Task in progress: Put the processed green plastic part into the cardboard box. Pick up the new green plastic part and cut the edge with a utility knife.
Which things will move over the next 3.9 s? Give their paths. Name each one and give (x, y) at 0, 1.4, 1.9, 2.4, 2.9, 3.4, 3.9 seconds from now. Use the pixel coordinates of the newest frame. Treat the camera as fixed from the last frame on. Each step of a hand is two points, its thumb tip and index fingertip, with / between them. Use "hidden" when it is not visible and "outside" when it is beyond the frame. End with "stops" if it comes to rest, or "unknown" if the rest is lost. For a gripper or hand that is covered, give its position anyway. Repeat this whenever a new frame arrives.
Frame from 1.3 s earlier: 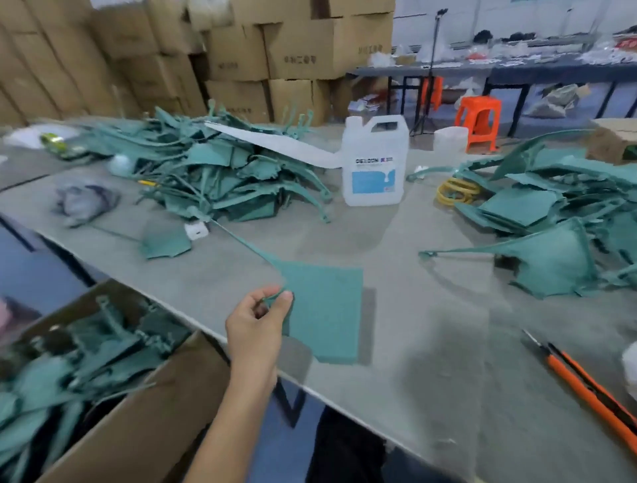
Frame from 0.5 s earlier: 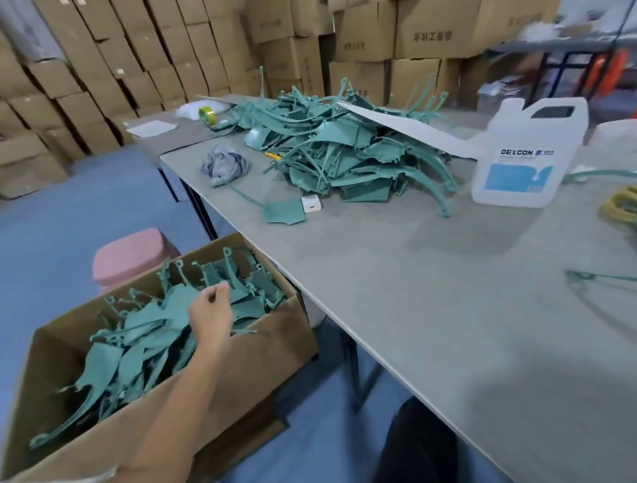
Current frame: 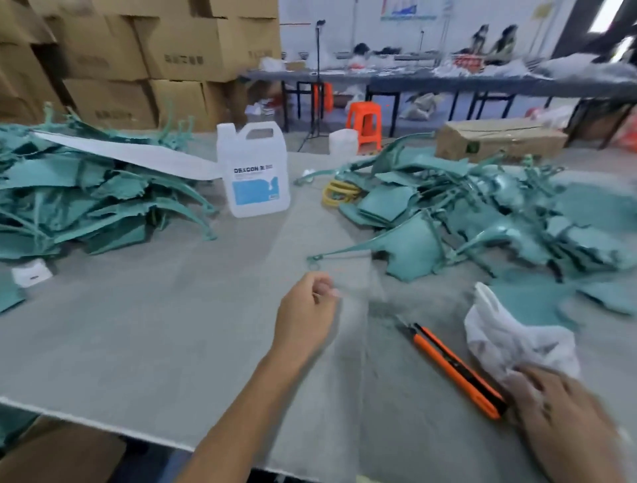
green plastic part with long arm: (409, 247) (321, 324) (333, 312) (322, 325) (345, 321) (331, 330) (324, 330)
orange and black utility knife: (454, 368) (458, 337) (438, 365) (396, 363) (387, 353) (364, 338) (360, 346)

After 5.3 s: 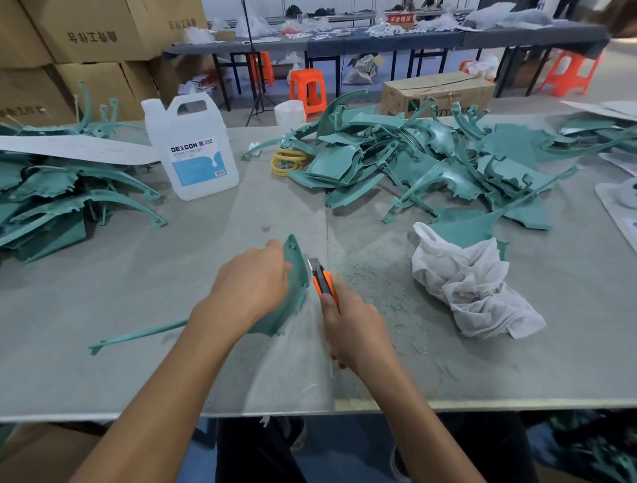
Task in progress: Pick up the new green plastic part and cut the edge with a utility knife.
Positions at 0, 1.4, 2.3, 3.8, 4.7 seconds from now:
green plastic part with long arm: (292, 291) (275, 286) (273, 271) (274, 272) (281, 280)
orange and black utility knife: (324, 287) (369, 313) (335, 287) (347, 287) (355, 292)
left hand: (283, 258)/(268, 264) (295, 329)/(282, 284) (284, 275)/(277, 268) (288, 276)/(280, 266) (299, 297)/(288, 275)
right hand: (324, 293)/(318, 273) (365, 314)/(359, 305) (338, 293)/(337, 259) (349, 291)/(343, 262) (356, 294)/(352, 263)

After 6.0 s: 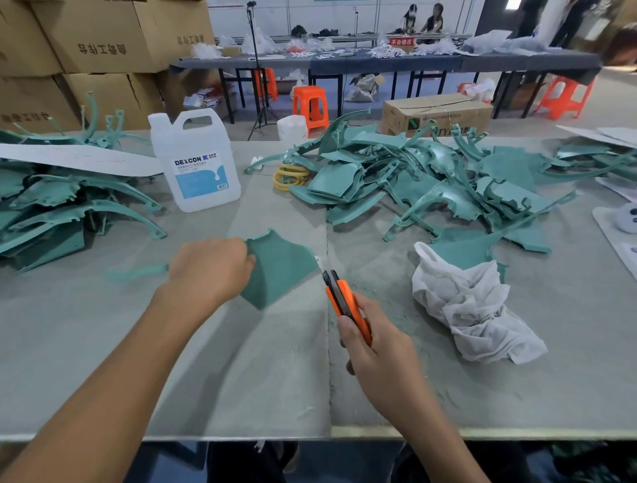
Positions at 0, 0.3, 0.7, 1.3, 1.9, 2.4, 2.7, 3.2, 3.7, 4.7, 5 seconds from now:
green plastic part with long arm: (273, 269) (271, 285) (281, 290) (287, 287) (288, 290) (288, 291) (290, 289) (286, 291) (286, 291) (282, 305) (281, 321)
orange and black utility knife: (345, 306) (336, 304) (319, 284) (347, 304) (343, 285) (326, 281) (343, 295) (322, 285) (317, 276) (335, 283) (334, 316)
left hand: (249, 249)/(231, 260) (257, 261)/(237, 244) (257, 264)/(258, 249) (257, 262)/(259, 252) (259, 266)/(261, 257) (255, 268)/(259, 259) (258, 267)/(259, 259) (258, 268)/(257, 263) (257, 268)/(255, 257) (274, 274)/(266, 247) (271, 285)/(265, 292)
right hand: (341, 320)/(337, 295) (334, 315)/(333, 278) (315, 288)/(306, 259) (349, 308)/(337, 304) (342, 292)/(327, 269) (328, 294)/(323, 260) (342, 303)/(337, 268) (323, 299)/(320, 259) (323, 289)/(313, 252) (322, 310)/(333, 314) (314, 336)/(323, 335)

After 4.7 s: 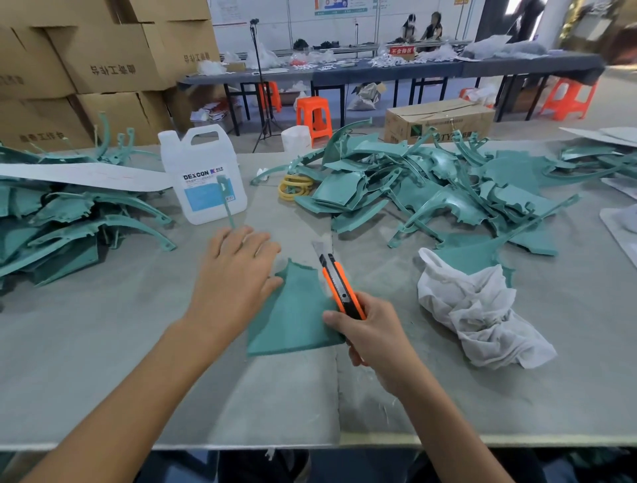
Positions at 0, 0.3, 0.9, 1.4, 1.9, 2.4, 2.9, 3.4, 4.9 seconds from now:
green plastic part with long arm: (289, 314) (288, 329) (273, 350) (291, 331) (294, 331) (291, 332) (280, 314) (287, 317) (280, 324)
orange and black utility knife: (340, 291) (340, 323) (368, 327) (360, 337) (358, 334) (354, 335) (379, 323) (349, 333) (346, 327)
left hand: (280, 283)/(272, 257) (278, 294)/(272, 301) (295, 319)/(280, 291) (314, 350)/(288, 298) (313, 353)/(289, 298) (312, 360)/(292, 301) (316, 333)/(307, 320) (304, 352)/(296, 348) (308, 349)/(304, 350)
right hand: (328, 318)/(339, 321) (321, 343)/(330, 342) (365, 340)/(362, 341) (365, 343)/(374, 341) (362, 340)/(370, 338) (358, 341)/(369, 340) (382, 334)/(391, 338) (354, 340)/(363, 341) (347, 330)/(358, 330)

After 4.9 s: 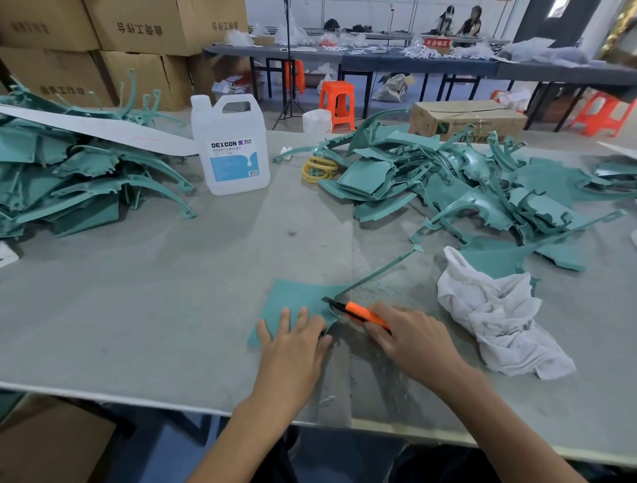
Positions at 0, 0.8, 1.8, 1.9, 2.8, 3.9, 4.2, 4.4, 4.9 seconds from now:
green plastic part with long arm: (298, 304) (320, 318) (348, 329) (350, 329) (349, 330) (334, 320) (341, 325) (347, 337) (350, 336)
orange and black utility knife: (363, 315) (379, 304) (419, 279) (417, 278) (410, 288) (379, 292) (403, 255) (391, 285) (405, 291)
left hand: (324, 331)/(319, 332) (352, 355)/(332, 318) (369, 362)/(338, 327) (369, 362)/(336, 327) (372, 364)/(339, 329) (368, 328)/(352, 318) (374, 343)/(345, 309) (374, 364)/(343, 320) (374, 364)/(343, 324)
right hand: (365, 318)/(374, 320) (380, 312)/(387, 314) (422, 281)/(434, 288) (419, 281)/(430, 286) (411, 293)/(421, 301) (382, 292)/(392, 299) (414, 253)/(422, 260) (397, 282)/(408, 292) (410, 292)/(423, 297)

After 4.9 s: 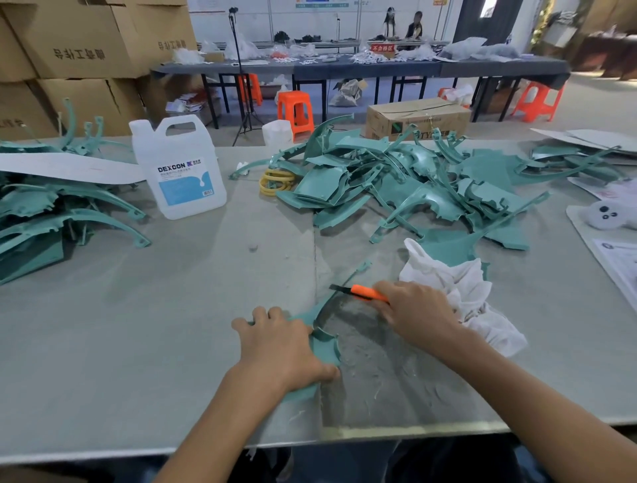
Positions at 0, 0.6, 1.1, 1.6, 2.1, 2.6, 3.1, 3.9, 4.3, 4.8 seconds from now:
green plastic part with long arm: (317, 347) (308, 368) (272, 333) (296, 279) (154, 254) (202, 232) (198, 234) (198, 238) (192, 253) (210, 255)
orange and black utility knife: (367, 293) (377, 250) (382, 251) (371, 275) (348, 301) (315, 331) (308, 333) (306, 335) (296, 338) (307, 340)
left hand: (341, 371)/(310, 334) (349, 394)/(337, 350) (242, 340)/(267, 343) (300, 350)/(294, 325) (266, 307)/(277, 299) (258, 321)/(272, 322) (255, 327)/(269, 330) (260, 329)/(271, 334) (259, 341)/(265, 345) (259, 343)/(264, 349)
right hand: (371, 293)/(385, 296) (354, 264)/(372, 263) (360, 253)/(363, 252) (350, 273)/(353, 278) (348, 301)/(345, 317) (316, 333)/(308, 313) (316, 334)/(306, 324) (312, 337)/(307, 330) (302, 342)/(301, 334) (313, 338)/(308, 330)

